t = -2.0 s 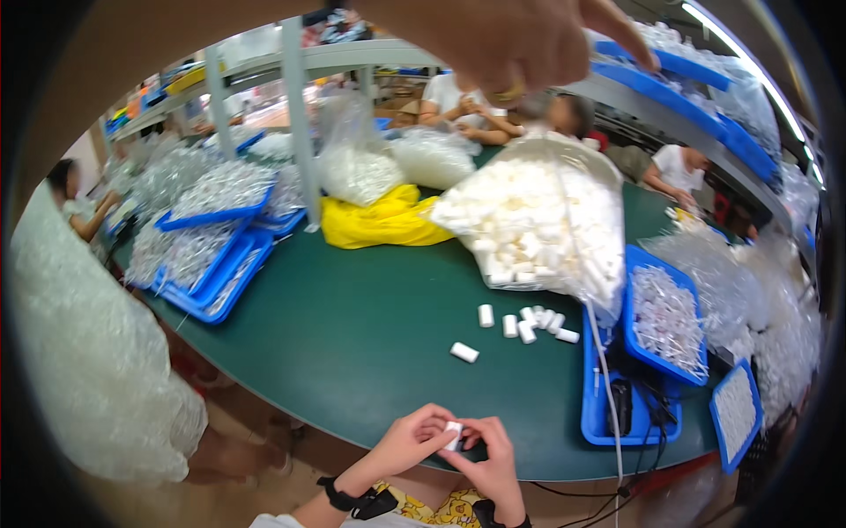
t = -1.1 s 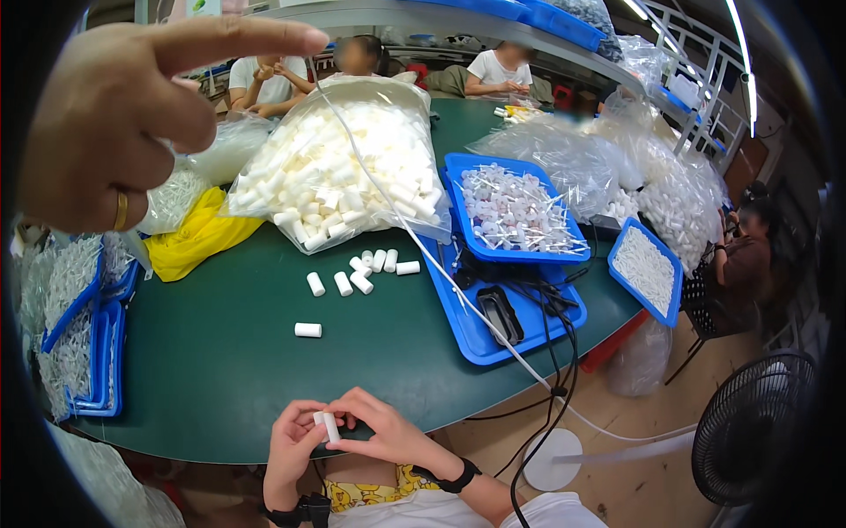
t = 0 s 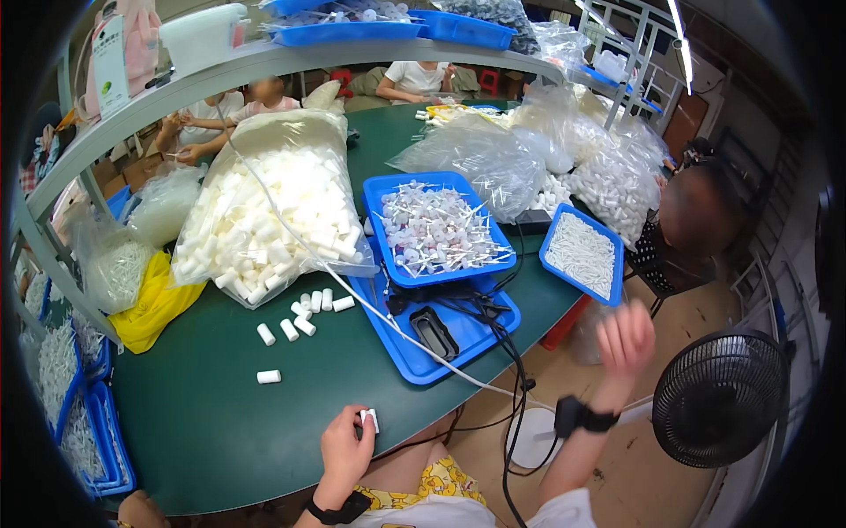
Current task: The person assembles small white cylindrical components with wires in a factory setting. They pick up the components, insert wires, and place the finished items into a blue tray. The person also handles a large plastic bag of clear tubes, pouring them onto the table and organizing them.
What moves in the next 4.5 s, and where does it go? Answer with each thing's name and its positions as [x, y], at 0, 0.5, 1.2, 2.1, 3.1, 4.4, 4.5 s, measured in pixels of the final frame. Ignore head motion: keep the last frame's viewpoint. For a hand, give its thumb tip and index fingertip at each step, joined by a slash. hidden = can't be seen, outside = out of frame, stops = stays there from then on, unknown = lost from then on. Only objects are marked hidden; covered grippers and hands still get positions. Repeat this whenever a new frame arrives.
small white cylinder: [370, 421] [366, 416] [367, 415] hidden [372, 414] [382, 401] [382, 402]
large plastic bag of clear tubes: [478, 161] [478, 161] [478, 160] [498, 168] [466, 166] [475, 165] [475, 165]
left hand: [369, 419]/[365, 414] [370, 418]/[362, 413] [371, 417]/[364, 411] [374, 414]/[370, 414] [374, 419]/[368, 410] [379, 404]/[369, 394] [379, 404]/[369, 394]
right hand: [651, 313]/[637, 338] [511, 216]/[528, 209] [513, 192]/[527, 193] [542, 147]/[544, 145] [513, 160]/[518, 158] [484, 270]/[472, 277] [493, 268]/[479, 274]

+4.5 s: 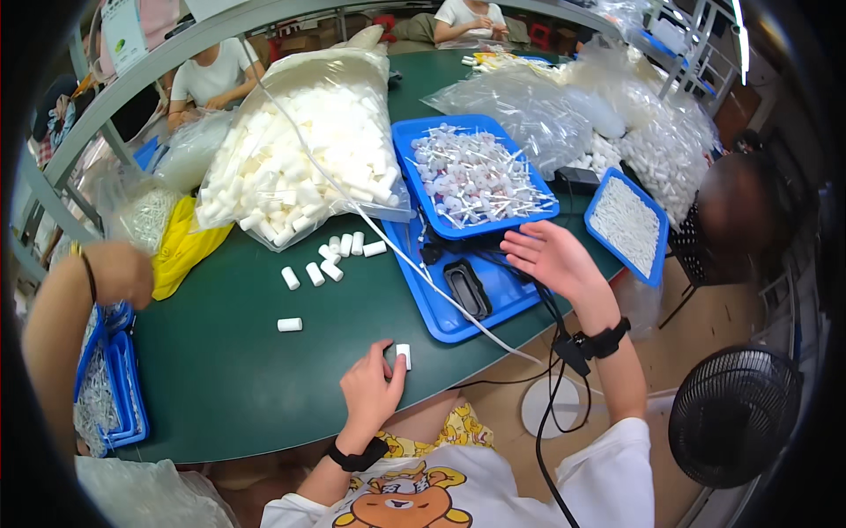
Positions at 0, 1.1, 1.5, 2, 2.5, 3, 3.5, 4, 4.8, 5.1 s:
blue tray of white wired parts: [472, 174] [472, 174] [472, 174] [472, 174] [472, 174] [462, 188] [463, 190] [473, 185] [524, 134] [484, 141]
left hand: [400, 358]/[390, 346] [410, 374]/[393, 340] [387, 383]/[373, 362] [387, 389]/[374, 374] [391, 397]/[374, 390] [427, 257]/[410, 251] [421, 249]/[406, 243] [422, 246]/[413, 242] [472, 217]/[438, 222] [406, 280]/[376, 265]
right hand: [534, 224]/[518, 229] [502, 459]/[497, 447] [517, 410]/[504, 416] [567, 320]/[535, 329] [602, 220]/[589, 232] [527, 207]/[530, 213] [525, 208]/[523, 201] [539, 212]/[539, 201] [629, 200]/[622, 180] [620, 197]/[610, 170]

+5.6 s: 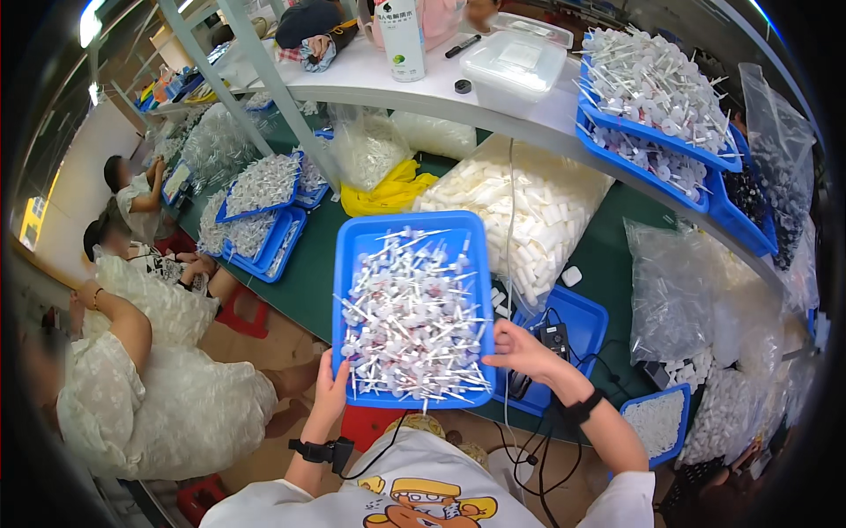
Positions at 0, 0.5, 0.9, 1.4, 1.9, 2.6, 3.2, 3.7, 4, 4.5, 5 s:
blue tray of white wired parts: [412, 310] [353, 290] [361, 289] stops
left hand: [346, 362]/[345, 349] [314, 331]/[314, 325] [296, 330]/[301, 325] [490, 360]/[498, 352] [534, 384]/[543, 375] [517, 395]/[527, 384] [515, 394]/[525, 383] [512, 395]/[522, 384] [510, 398]/[521, 386] [503, 399]/[511, 386] [524, 393]/[523, 384]
right hand: [482, 361]/[488, 343] [399, 318]/[401, 306] [415, 318]/[416, 308] [613, 366]/[619, 365] [626, 358]/[630, 355] [612, 362]/[615, 354] [611, 362]/[614, 355] [609, 362]/[613, 355] [609, 361]/[611, 354] [628, 335]/[624, 339] [706, 282]/[713, 282]

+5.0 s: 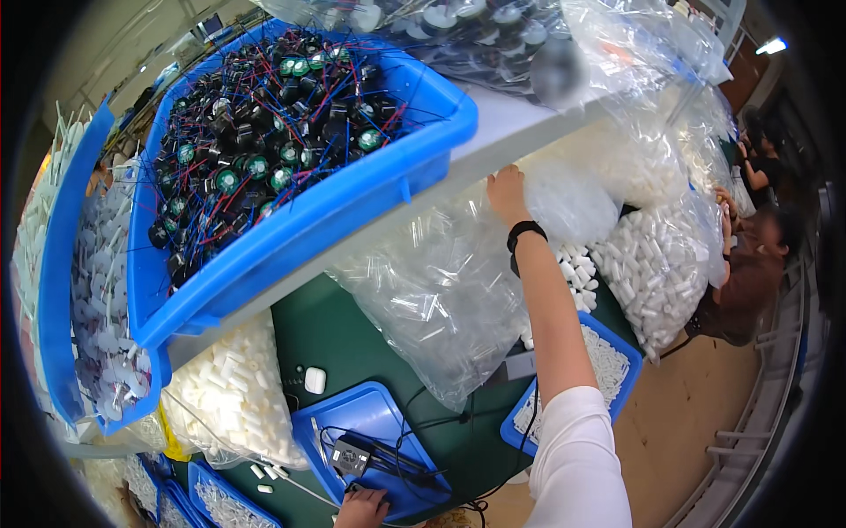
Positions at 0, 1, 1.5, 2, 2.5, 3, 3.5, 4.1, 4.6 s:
large plastic bag of clear tubes: [430, 290] [414, 298] [407, 301] [406, 310] [412, 302] [411, 313] [405, 326] [404, 331] [407, 343]
left hand: [387, 506]/[382, 495] [397, 507]/[395, 492] [398, 507]/[397, 492] [394, 494]/[395, 482] [386, 330]/[368, 315] [369, 334]/[370, 320] [356, 338]/[359, 335] [332, 371]/[334, 360] [301, 390]/[306, 358]
right hand: [491, 176]/[499, 167] [440, 215]/[450, 214] [415, 196]/[428, 201] [414, 298]/[433, 304] [409, 359]/[425, 364] [388, 417]/[387, 414] [507, 233]/[509, 240] [498, 256]/[487, 256] [547, 258]/[526, 263]

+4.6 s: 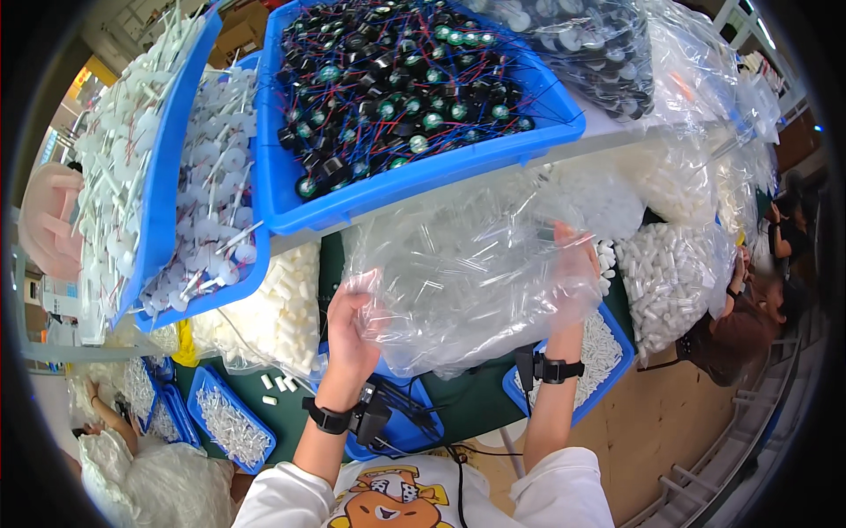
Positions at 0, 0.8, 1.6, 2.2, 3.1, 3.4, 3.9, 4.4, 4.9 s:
large plastic bag of clear tubes: [463, 275] [405, 345] [367, 368] [320, 398] [305, 394] [341, 363] [350, 351] [348, 363] [354, 367]
left hand: [361, 298]/[370, 272] [324, 361]/[334, 337] [320, 383]/[327, 364] [263, 376]/[273, 366] [255, 427]/[271, 412] [279, 440]/[299, 424] [296, 431]/[292, 416] [277, 415]/[282, 406] [272, 413]/[287, 405]
right hand: [586, 236]/[568, 235] [494, 333]/[494, 324] [418, 351]/[437, 361] [391, 387]/[386, 394] [342, 396]/[338, 395] [467, 272]/[469, 271] [433, 278]/[433, 286] [432, 301]/[429, 304] [438, 320]/[442, 313]

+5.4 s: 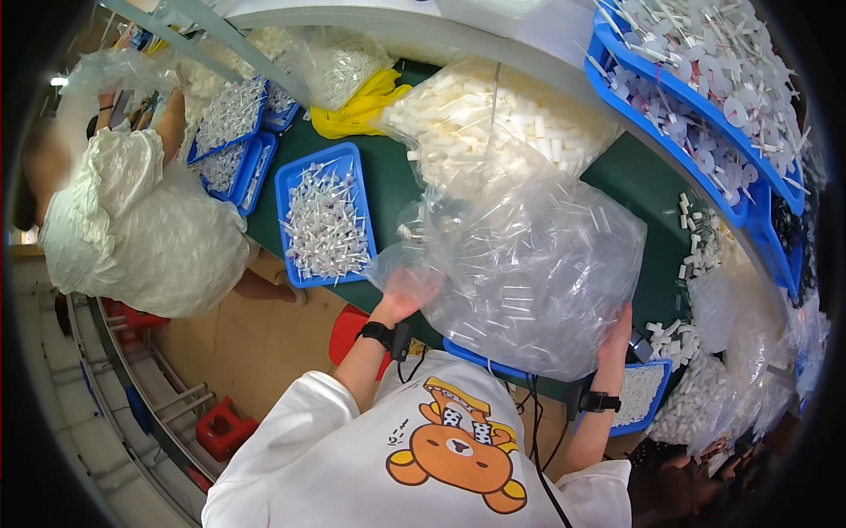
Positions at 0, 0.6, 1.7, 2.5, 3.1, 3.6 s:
large plastic bag of clear tubes: [526, 275] [526, 277] [508, 291] [499, 294] [508, 300] [494, 293]
left hand: [400, 262]/[426, 262] [408, 271]/[433, 271] [448, 284]/[448, 273] [434, 279]/[432, 273] [438, 274]/[451, 264] [457, 289]/[462, 271]
right hand: [628, 301]/[614, 297] [618, 309]/[611, 306] [598, 338]/[586, 339] [604, 343]/[587, 347] [620, 335]/[605, 343] [496, 284]/[517, 252]

